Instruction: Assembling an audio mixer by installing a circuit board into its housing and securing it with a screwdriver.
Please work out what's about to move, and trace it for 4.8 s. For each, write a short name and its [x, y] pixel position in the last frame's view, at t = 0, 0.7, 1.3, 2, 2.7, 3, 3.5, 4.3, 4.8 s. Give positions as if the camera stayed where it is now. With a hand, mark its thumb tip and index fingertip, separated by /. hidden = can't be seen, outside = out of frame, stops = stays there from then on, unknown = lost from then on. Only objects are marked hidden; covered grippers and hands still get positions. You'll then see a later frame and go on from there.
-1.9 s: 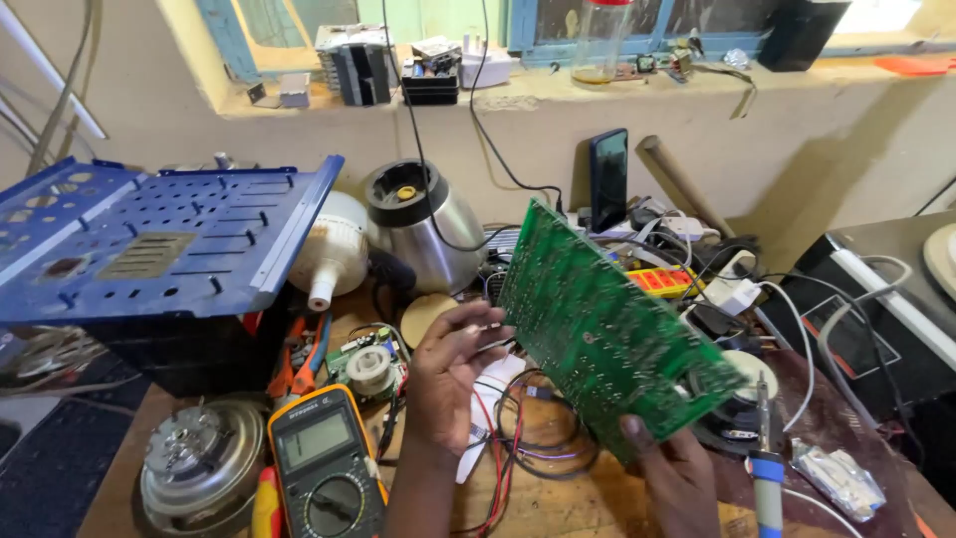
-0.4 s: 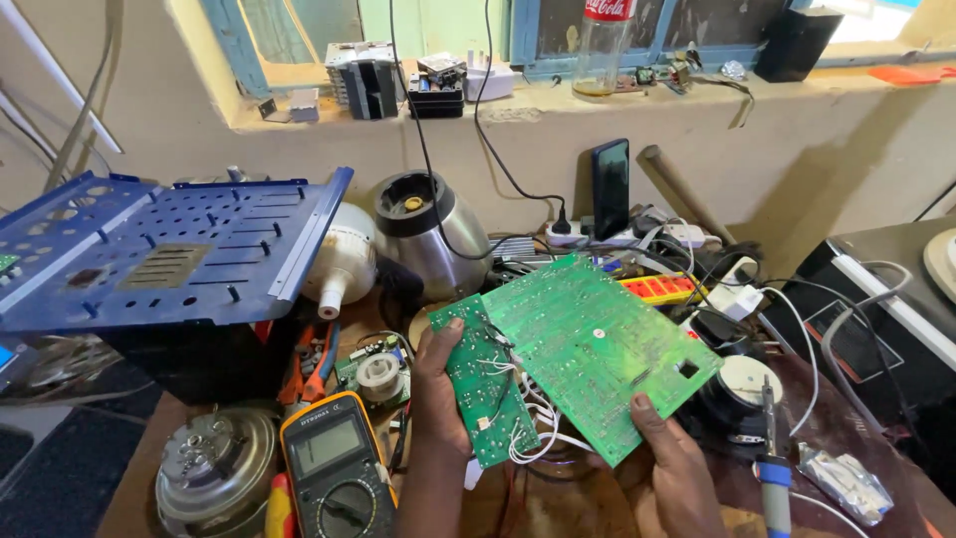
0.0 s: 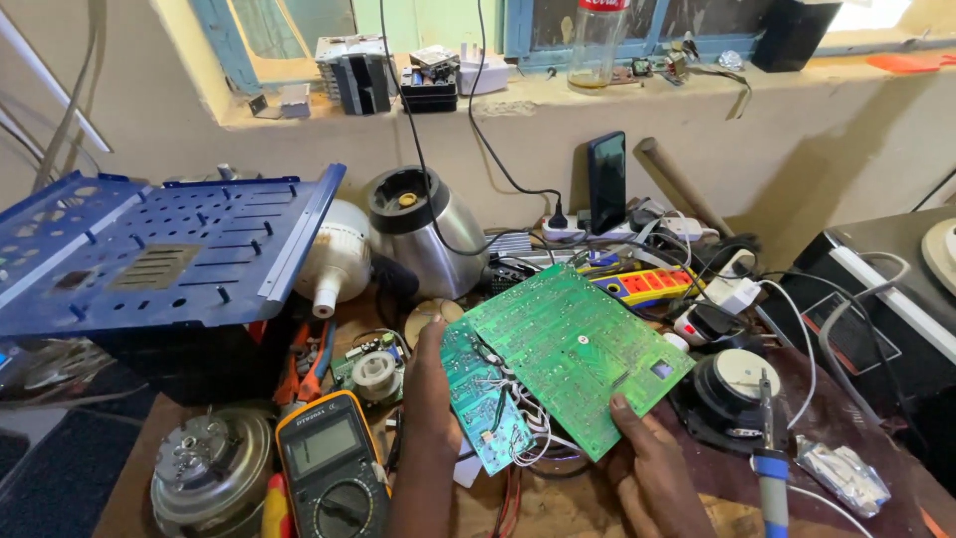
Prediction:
green circuit board with wired smaller board: [575, 356] [580, 354] [580, 353] [580, 352] [582, 351] [585, 346] [681, 385] [635, 438] [552, 463]
blue audio mixer housing panel: [157, 251] [157, 251] [157, 251] [157, 251] [157, 251] [118, 255] [120, 216] [469, 459] [522, 356]
left hand: [440, 322]/[438, 320] [449, 337]/[438, 362] [443, 356]/[464, 363] [460, 351]/[464, 344] [421, 332]/[426, 311] [170, 299]/[187, 253] [208, 346]/[177, 332] outside [455, 510]/[420, 480]
right hand: [617, 399]/[602, 384] [610, 422]/[603, 408] [614, 421]/[607, 411] [620, 420]/[612, 414] [655, 424]/[646, 384] [682, 424]/[639, 407] [849, 383]/[753, 330] [805, 468]/[738, 412] [687, 496]/[661, 462]

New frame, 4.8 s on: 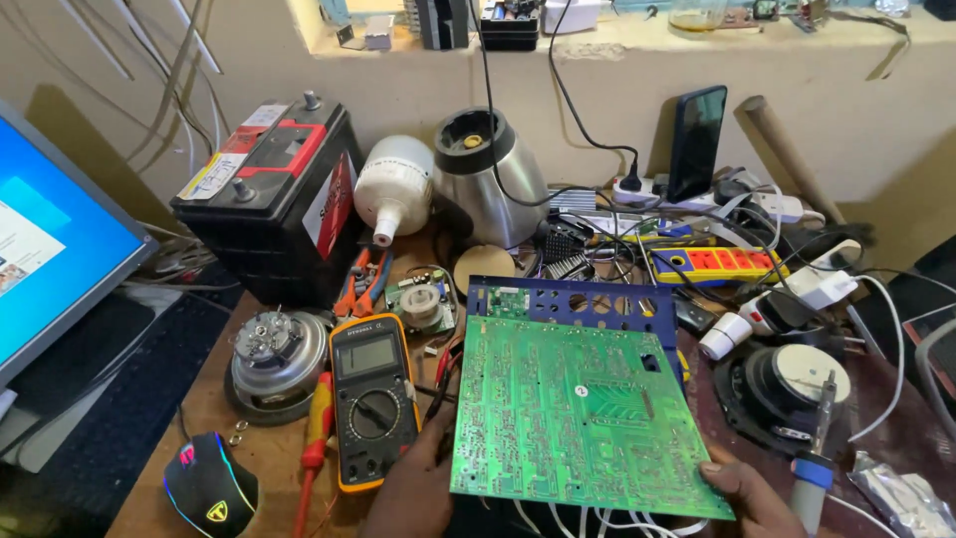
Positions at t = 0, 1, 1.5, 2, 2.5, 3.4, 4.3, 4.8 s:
green circuit board with wired smaller board: [575, 415] [587, 422] [591, 398] [611, 434] [582, 445] [561, 379] [594, 445] [603, 445]
blue audio mixer housing panel: [560, 306] [582, 300] stops
left hand: [474, 434]/[449, 404] [497, 405]/[467, 350] [504, 391]/[487, 354] [471, 373]/[483, 407] [524, 370]/[493, 346] [461, 348]/[449, 314] [508, 313]/[523, 295] [544, 322]/[569, 296]
right hand: [707, 475]/[689, 439] [701, 469]/[709, 440] [700, 460]/[699, 428] [757, 488]/[747, 448] [751, 379]/[671, 360] [710, 449]/[671, 439] [718, 411]/[683, 355] [719, 397]/[718, 376]

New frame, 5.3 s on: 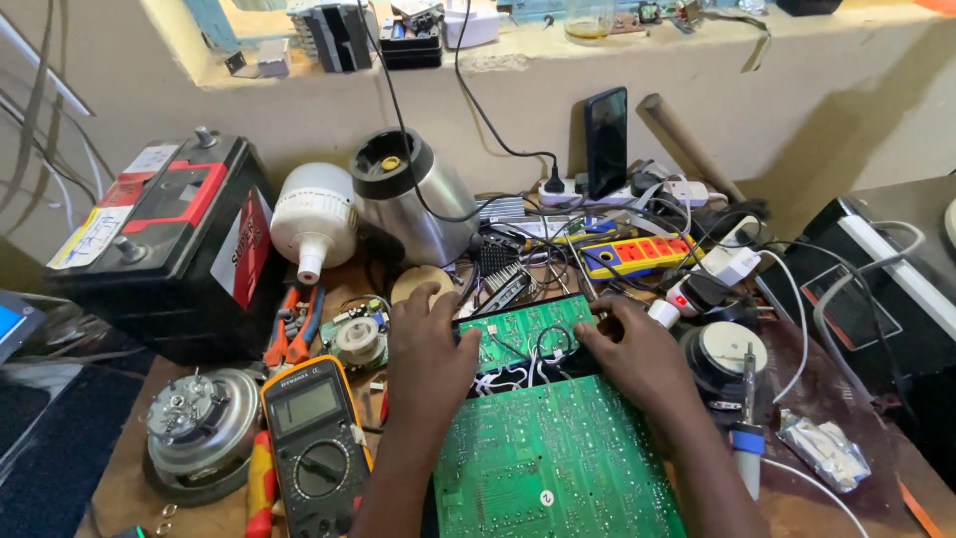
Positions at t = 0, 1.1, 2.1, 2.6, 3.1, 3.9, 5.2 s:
green circuit board with wired smaller board: [545, 456] [533, 435] [533, 429] [536, 429] [536, 437] [533, 437] [533, 413]
blue audio mixer housing panel: [523, 374] [523, 374] [512, 365] [523, 361] [522, 363] [524, 365] [513, 350]
left hand: [474, 330]/[457, 298] [435, 333]/[442, 340] [447, 336]/[455, 314] [445, 333]/[452, 317] [445, 334]/[450, 319] [459, 342]/[453, 317] [461, 301]/[429, 251]
right hand: [580, 327]/[587, 309] [583, 325]/[589, 330] [574, 334]/[573, 316] [584, 332]/[575, 314] [578, 335]/[575, 306] [563, 318]/[576, 291] [592, 293]/[614, 224]

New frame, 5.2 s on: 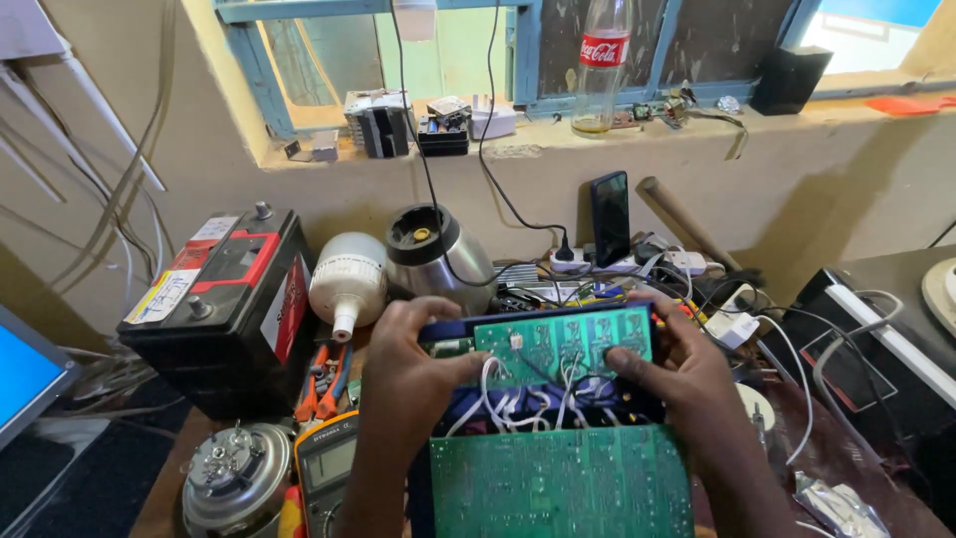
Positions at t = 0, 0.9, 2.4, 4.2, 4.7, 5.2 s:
green circuit board with wired smaller board: [560, 471] outside [591, 533] [624, 469] [516, 386] [470, 351]
blue audio mixer housing panel: [545, 407] [580, 434] [541, 376] [538, 330] [558, 361] [567, 415]
left hand: [492, 364]/[464, 319] [478, 460]/[370, 365] [496, 467]/[498, 484] [471, 434]/[498, 367] [510, 466]/[499, 371] [530, 527]/[536, 509]
right hand: [610, 358]/[625, 297] [692, 492]/[750, 416] [666, 501]/[710, 401] unknown

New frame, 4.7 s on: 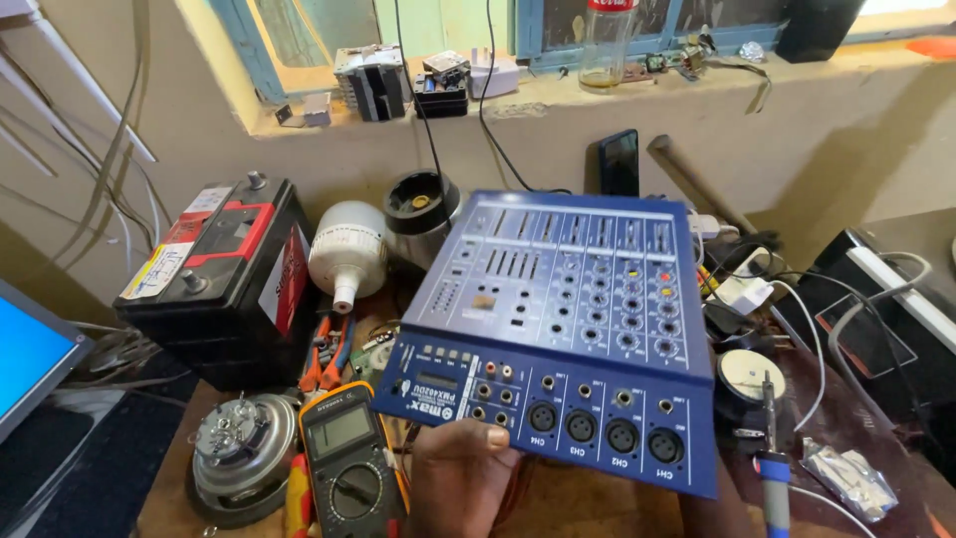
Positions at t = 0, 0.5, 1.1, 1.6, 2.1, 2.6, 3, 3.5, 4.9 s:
green circuit board with wired smaller board: [513, 353] [469, 317] [473, 311] [473, 316] [469, 323] [473, 328] [474, 330] [462, 338] hidden
blue audio mixer housing panel: [556, 329] [568, 381] [564, 372] [570, 377] [573, 383] [577, 388] [580, 390] [583, 396] [575, 348]
left hand: [503, 435]/[494, 339] [530, 488]/[537, 470] [547, 455]/[521, 403] [561, 468]/[555, 424] unknown

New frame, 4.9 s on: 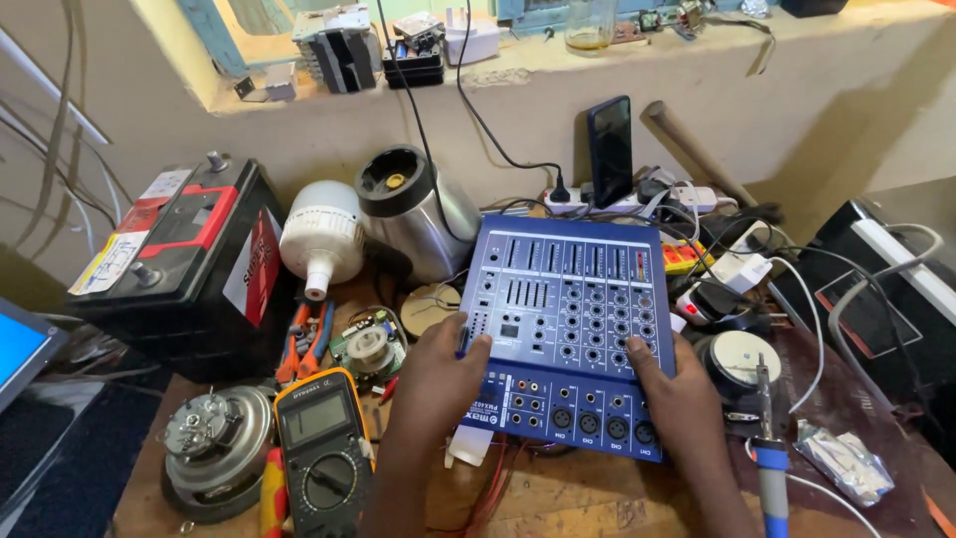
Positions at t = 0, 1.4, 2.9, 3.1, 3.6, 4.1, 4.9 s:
left hand: [481, 333]/[466, 310] [462, 399]/[454, 368] [182, 432]/[206, 406] [181, 414]/[191, 390] [453, 391]/[460, 374] [589, 403]/[598, 397] [577, 400]/[585, 395]
right hand: [635, 337]/[646, 334] [640, 364]/[694, 341] [639, 368]/[679, 338] [639, 370]/[677, 338] [640, 382]/[673, 342] [596, 411]/[591, 402] [582, 411]/[586, 419]

